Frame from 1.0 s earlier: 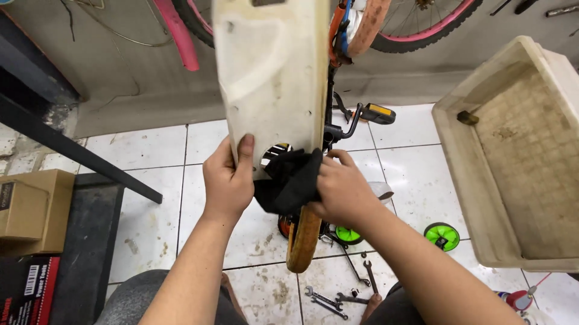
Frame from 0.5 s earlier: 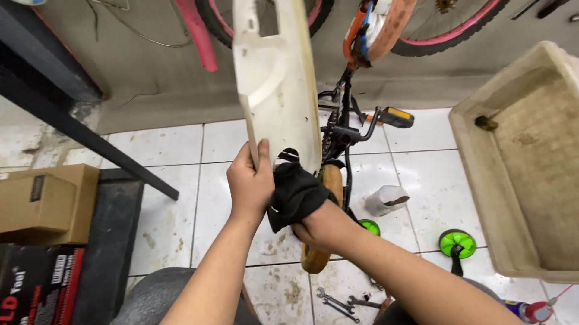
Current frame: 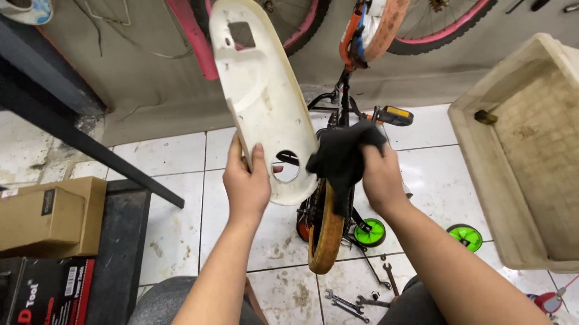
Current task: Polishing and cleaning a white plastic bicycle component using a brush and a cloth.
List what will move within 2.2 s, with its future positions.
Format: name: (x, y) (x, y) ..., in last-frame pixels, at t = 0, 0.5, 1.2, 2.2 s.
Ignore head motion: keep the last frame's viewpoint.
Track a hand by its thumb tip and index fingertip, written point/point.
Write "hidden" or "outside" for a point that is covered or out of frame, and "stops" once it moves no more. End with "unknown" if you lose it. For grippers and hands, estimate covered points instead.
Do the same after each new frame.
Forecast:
white plastic chain guard: (265, 101) (321, 152) (279, 152) (314, 144)
black cloth: (345, 155) (342, 136) (304, 175) (411, 115)
left hand: (257, 145)/(240, 129) (314, 175)/(308, 153) (267, 152)/(292, 153) (299, 178)/(296, 146)
right hand: (362, 147)/(349, 144) (317, 155)/(312, 166) (304, 201)/(288, 181) (458, 103)/(424, 89)

